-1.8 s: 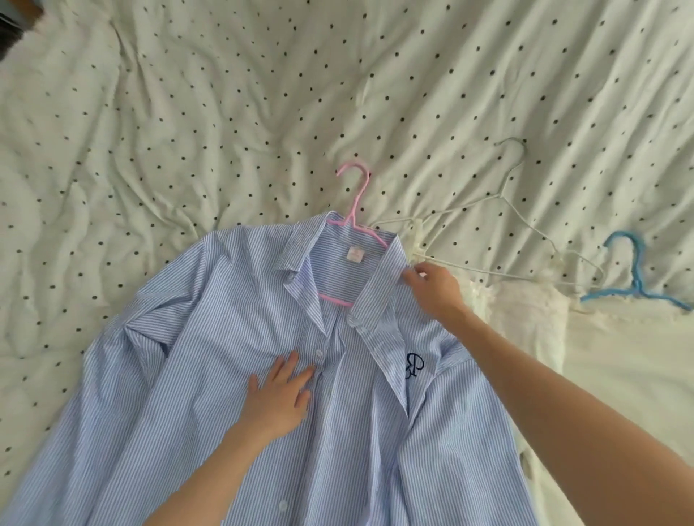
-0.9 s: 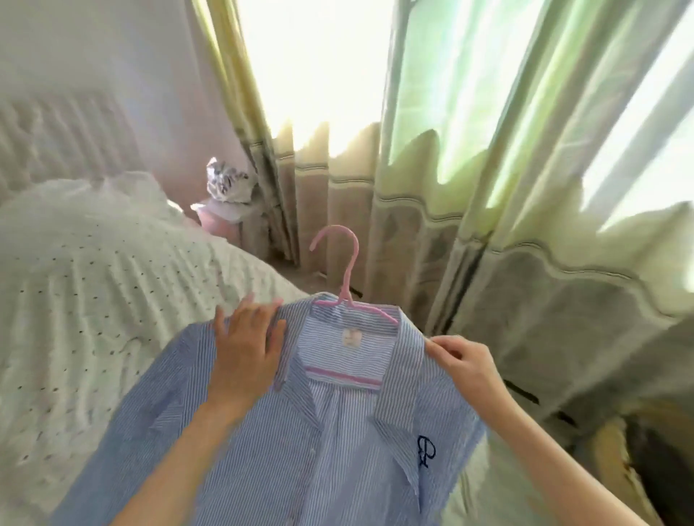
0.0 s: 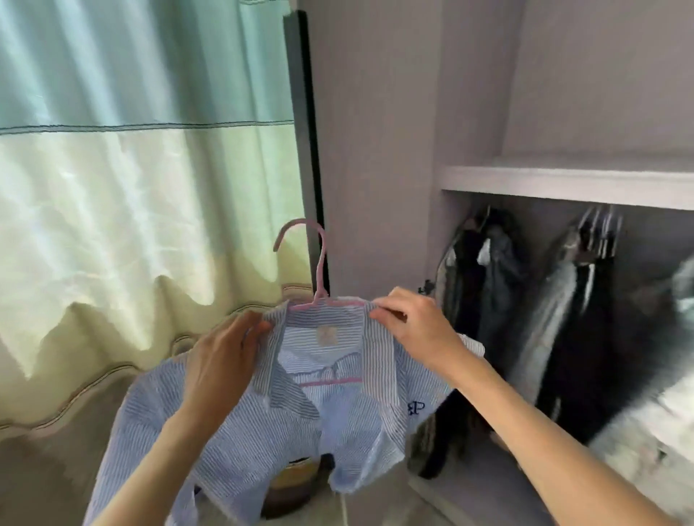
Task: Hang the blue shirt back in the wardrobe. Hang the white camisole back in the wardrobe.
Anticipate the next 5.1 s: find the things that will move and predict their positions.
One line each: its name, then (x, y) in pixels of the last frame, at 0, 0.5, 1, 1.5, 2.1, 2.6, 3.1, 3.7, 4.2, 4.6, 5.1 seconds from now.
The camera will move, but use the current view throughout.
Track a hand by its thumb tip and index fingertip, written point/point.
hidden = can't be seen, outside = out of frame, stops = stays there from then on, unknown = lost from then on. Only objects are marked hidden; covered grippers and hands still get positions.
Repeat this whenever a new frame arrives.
blue striped shirt on pink hanger: (309, 418) (451, 449) (587, 484) (688, 512) (639, 397) (610, 353) (590, 361) (604, 374) (608, 382) (608, 382) hidden
bunch of dark and grey tops on hangers: (564, 336) (564, 336) (564, 336) (564, 336) (564, 336) (572, 272) (561, 297) (566, 340) (566, 340) (566, 340) hidden
left hand: (265, 321)/(263, 324) (397, 318)/(393, 334) (530, 348)/(533, 333) (594, 347)/(603, 343) (606, 298)/(616, 284) (569, 286)/(576, 289) (575, 286)/(587, 280) (588, 289)/(600, 281) (521, 299)/(513, 287) (423, 384)/(394, 368) outside
right hand: (368, 308)/(365, 309) (532, 350)/(548, 370) outside outside (673, 286)/(663, 298) (653, 242)/(647, 252) (619, 249)/(623, 256) (615, 262)/(622, 264) (558, 290)/(558, 272) (441, 357)/(426, 328) outside

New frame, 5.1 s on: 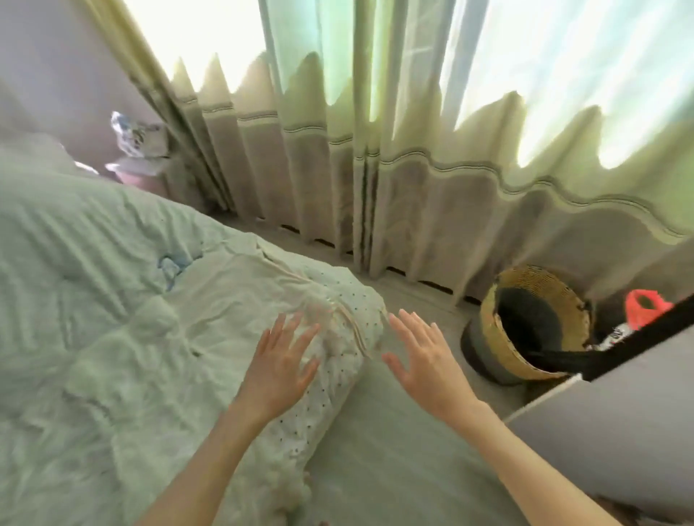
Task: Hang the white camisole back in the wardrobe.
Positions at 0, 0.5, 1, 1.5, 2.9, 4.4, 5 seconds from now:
white lace camisole on white hanger: (130, 380) (130, 380) (130, 380) (130, 380) (104, 228) outside outside
left hand: (319, 355)/(316, 328) (112, 409)/(108, 382) (107, 372)/(94, 361) (50, 355)/(39, 343) (5, 100)/(8, 120) outside unknown
right hand: (383, 355)/(390, 315) (207, 347)/(205, 313) (155, 303)/(149, 286) (130, 285)/(128, 275) (174, 88)/(184, 100) unknown

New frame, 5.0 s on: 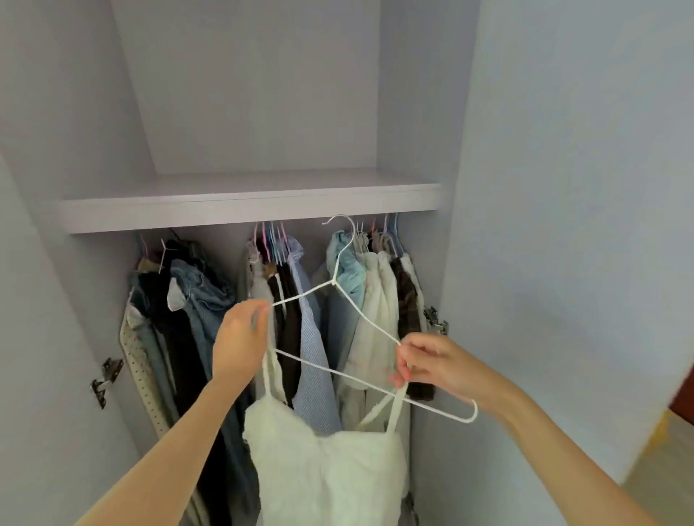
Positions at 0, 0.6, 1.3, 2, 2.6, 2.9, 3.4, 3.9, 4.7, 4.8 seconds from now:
white lace camisole on white hanger: (331, 483) (378, 445) (332, 357) (340, 346) (334, 347) (334, 347) (334, 347) (341, 496) (339, 464) (339, 462)
left hand: (265, 308)/(267, 303) (267, 349)/(275, 337) (304, 309)/(305, 308) (293, 309)/(296, 310) (290, 324)/(297, 314) (292, 430)/(299, 402) outside outside outside outside/(339, 518)
right hand: (398, 352)/(403, 373) (377, 323)/(368, 333) (337, 266)/(329, 268) (365, 260)/(364, 268) (360, 295)/(365, 290) (349, 404)/(354, 393) outside outside outside (344, 523)/(344, 515)

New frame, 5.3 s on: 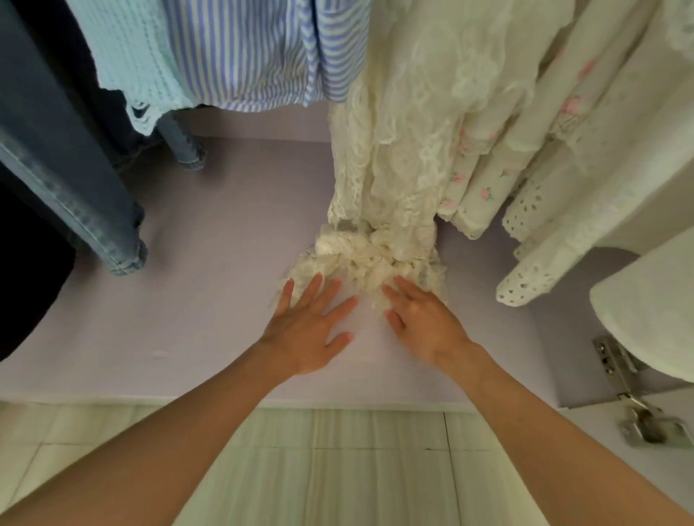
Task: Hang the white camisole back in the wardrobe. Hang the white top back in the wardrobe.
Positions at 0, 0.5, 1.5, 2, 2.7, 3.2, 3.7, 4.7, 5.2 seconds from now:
left hand: (352, 327)/(356, 289) outside/(191, 474) unknown
right hand: (388, 307)/(381, 275) (413, 481)/(387, 347) unknown

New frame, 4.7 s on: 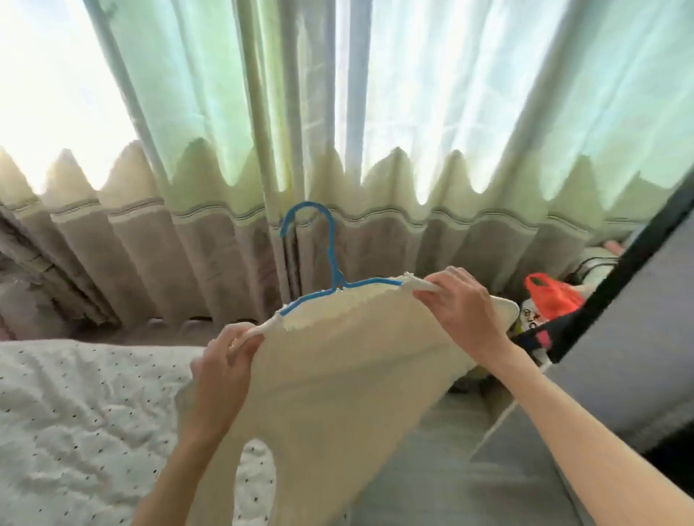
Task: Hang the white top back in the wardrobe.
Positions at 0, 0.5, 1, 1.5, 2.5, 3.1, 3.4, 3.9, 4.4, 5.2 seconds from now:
white long-sleeved top on blue hanger: (342, 396) (661, 414) outside outside outside outside outside outside outside outside
left hand: (259, 332)/(264, 339) (617, 288)/(615, 292) outside outside outside outside outside outside outside outside
right hand: (411, 288)/(423, 289) outside outside outside outside outside outside outside outside outside

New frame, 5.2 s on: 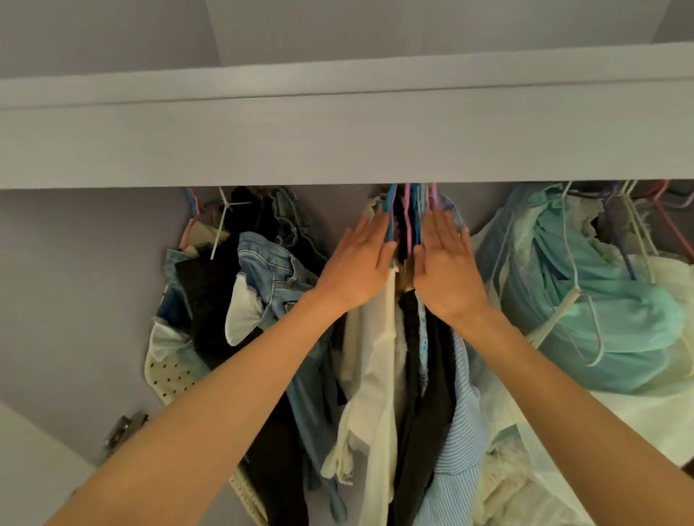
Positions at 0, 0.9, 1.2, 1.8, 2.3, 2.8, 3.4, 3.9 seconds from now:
white long-sleeved top on blue hanger: (369, 380) (371, 412) stops
bunch of dark and grey tops on hangers: (423, 380) (461, 311) stops
bunch of jeans and trousers on hangers: (239, 320) (256, 341) (250, 336) (249, 317) stops
bunch of pale dresses and skirts on hangers: (607, 352) (607, 352) (607, 352) (607, 352) (607, 352) (617, 388) (627, 399) (653, 390)
left hand: (390, 240)/(385, 209) (208, 287)/(206, 255) (201, 286)/(199, 251) (269, 327)/(257, 278) (534, 364)/(521, 304) (569, 273)/(539, 240) (668, 233)/(597, 185) outside/(672, 179)
right hand: (418, 245)/(427, 213) (217, 202)/(227, 184) (212, 206)/(216, 178) (317, 305)/(321, 271) (619, 368)/(606, 314) (684, 304)/(684, 275) outside outside

